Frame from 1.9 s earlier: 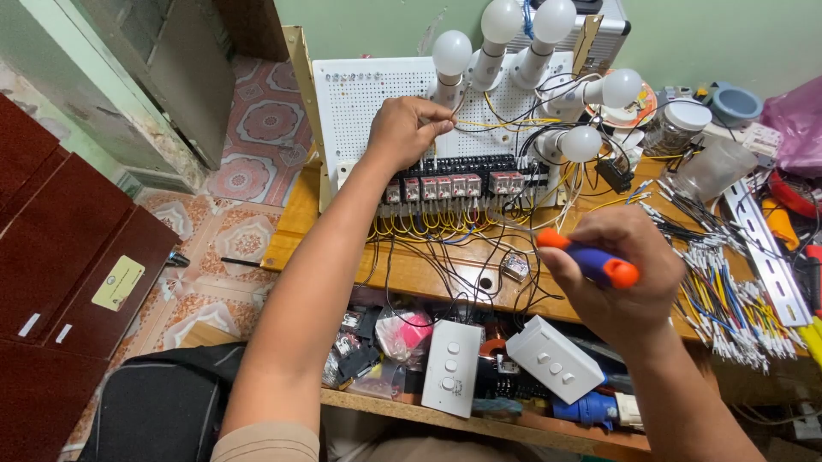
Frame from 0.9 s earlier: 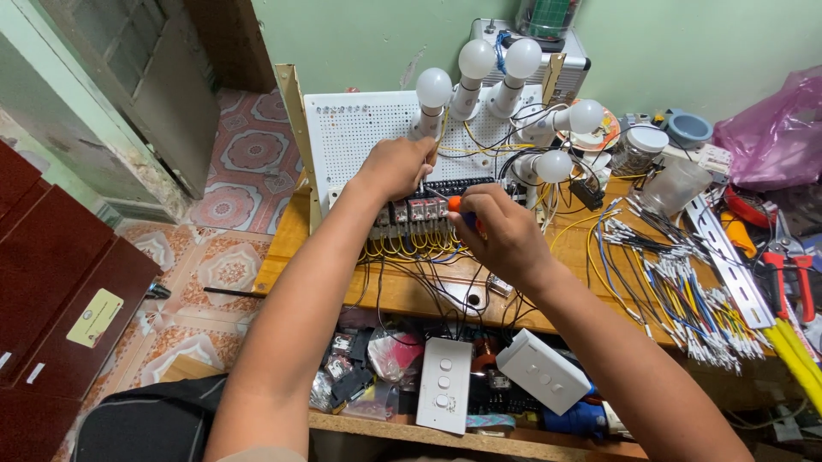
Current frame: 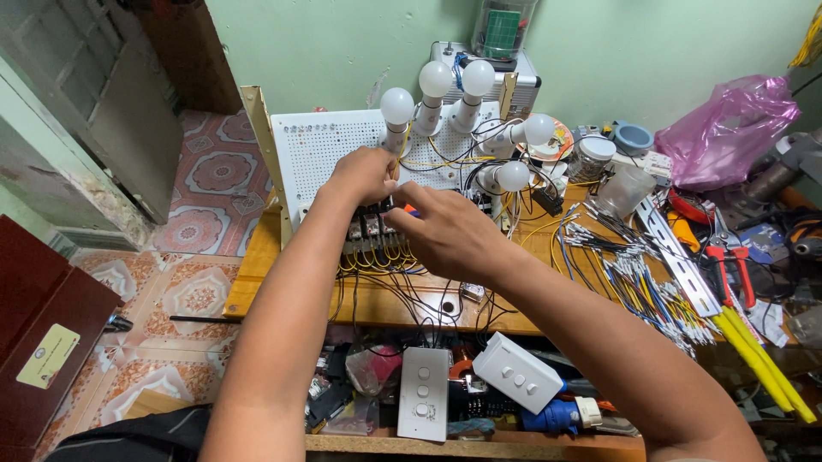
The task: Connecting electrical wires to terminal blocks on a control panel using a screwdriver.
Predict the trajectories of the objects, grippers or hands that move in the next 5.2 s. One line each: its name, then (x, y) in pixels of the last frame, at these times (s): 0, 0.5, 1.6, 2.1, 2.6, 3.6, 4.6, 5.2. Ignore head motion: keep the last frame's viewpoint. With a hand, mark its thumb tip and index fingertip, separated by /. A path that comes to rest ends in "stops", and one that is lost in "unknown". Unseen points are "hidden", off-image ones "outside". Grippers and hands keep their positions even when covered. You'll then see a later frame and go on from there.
short yellow jumper wire: (403, 146) (403, 148) (400, 147) (405, 149) (403, 152) (367, 164) (372, 164) (373, 157)
left hand: (397, 185)/(389, 180) (394, 183)/(392, 183) (392, 185)/(394, 184) (394, 190)/(395, 187) (394, 188)/(395, 186) (338, 151)/(344, 148) (354, 175)/(354, 170) (352, 175)/(359, 167)
right hand: (409, 225)/(398, 222) (416, 220)/(402, 217) (420, 223)/(409, 219) (416, 231)/(406, 223) (411, 231)/(418, 227) (409, 234)/(411, 225) (415, 241)/(415, 226) (415, 241)/(416, 226)

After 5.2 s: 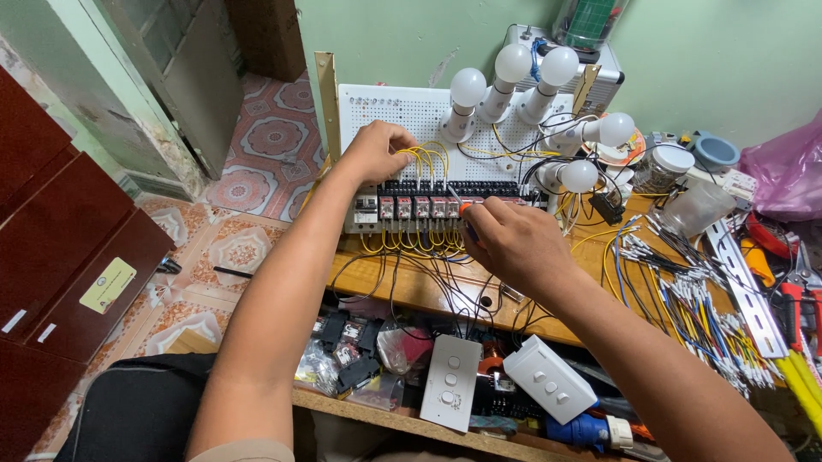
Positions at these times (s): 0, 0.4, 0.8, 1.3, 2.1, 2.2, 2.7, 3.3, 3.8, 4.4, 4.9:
short yellow jumper wire: (433, 142) (435, 146) (445, 140) (449, 140) (452, 143) (444, 146) (426, 150) stops
left hand: (409, 158)/(417, 150) (419, 139)/(421, 143) (433, 127)/(432, 133) (437, 132)/(438, 130) (440, 138)/(438, 137) (431, 139)/(431, 141) (406, 166)/(414, 153) (403, 169)/(413, 154) (397, 169)/(404, 153) (407, 173)/(399, 159) (398, 183)/(394, 170)

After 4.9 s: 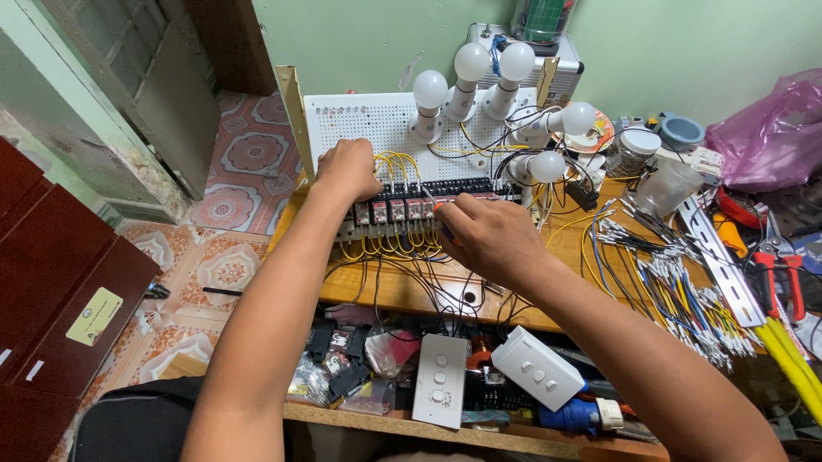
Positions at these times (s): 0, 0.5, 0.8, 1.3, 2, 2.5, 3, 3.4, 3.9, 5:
orange and blue screwdriver: (439, 207) (433, 204) (403, 209) (396, 209) (390, 209) (386, 212) (368, 213) (368, 216) (368, 219) (488, 261)
right hand: (439, 232)/(442, 217) (431, 227)/(438, 214) (406, 220)/(411, 208) (397, 223)/(401, 214) (390, 222)/(397, 212) (382, 234)/(388, 220) (378, 230)/(360, 219) (383, 231)/(357, 224) (378, 236)/(357, 232) (509, 264)/(510, 261)

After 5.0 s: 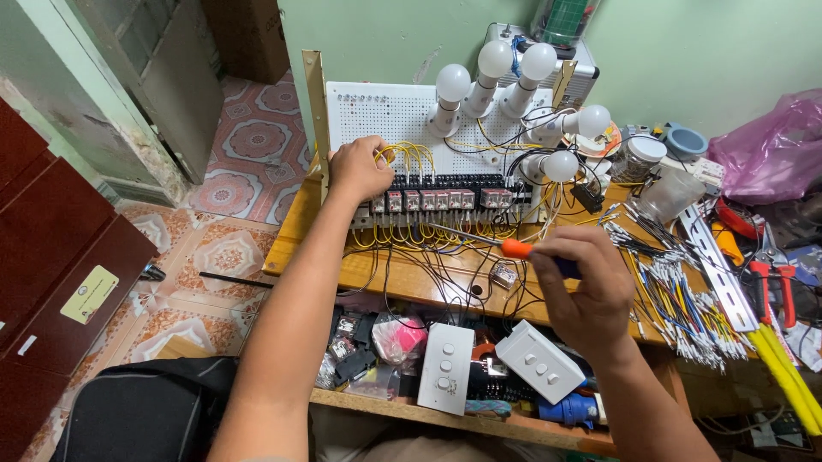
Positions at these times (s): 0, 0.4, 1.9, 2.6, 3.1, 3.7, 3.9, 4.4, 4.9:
orange and blue screwdriver: (512, 248) (553, 249) (558, 256) (556, 256) (528, 238) (430, 202) (417, 201) (393, 202) (394, 191)
right hand: (533, 251)/(534, 249) (589, 243)/(586, 243) (589, 253)/(588, 256) (591, 250)/(588, 248) (549, 248)/(557, 242) (433, 214)/(433, 213) (423, 218)/(422, 216) (404, 219)/(380, 202) (408, 219)/(389, 197)

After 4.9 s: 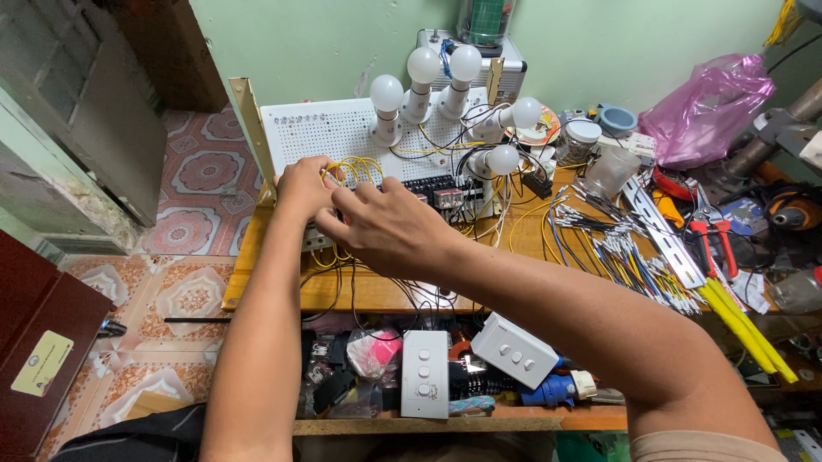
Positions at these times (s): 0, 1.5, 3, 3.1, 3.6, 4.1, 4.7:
orange and blue screwdriver: (339, 209) (344, 231) (519, 205) (541, 212) (566, 218) (560, 225) (546, 234)
left hand: (343, 191)/(339, 180) (336, 178)/(336, 183) (340, 177)/(349, 161) (340, 177)/(350, 163) (340, 176)/(349, 160) (339, 169)/(349, 156) (354, 171)/(353, 152)
right hand: (358, 234)/(335, 216) (345, 255)/(352, 245) (546, 218)/(545, 208) (569, 220)/(569, 212) (601, 221)/(592, 218) (596, 216)/(587, 218) (580, 223)/(572, 226)

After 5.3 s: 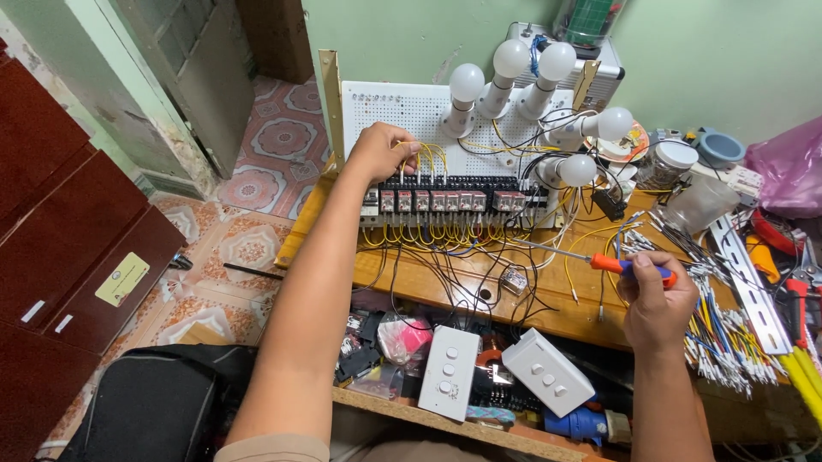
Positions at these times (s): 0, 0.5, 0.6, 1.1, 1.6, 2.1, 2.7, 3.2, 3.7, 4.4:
orange and blue screwdriver: (598, 262) (597, 261) (597, 261) (615, 259) (648, 286) (692, 320) (726, 345) (691, 335) (698, 338) (752, 352)
right hand: (640, 258)/(636, 265) (640, 257)/(636, 265) (638, 257)/(636, 265) (661, 255)/(652, 261) (709, 256)/(680, 257) (725, 255)/(713, 251) (717, 301)/(720, 289) (677, 301)/(675, 284) (689, 302)/(686, 284) (723, 319)/(725, 300)

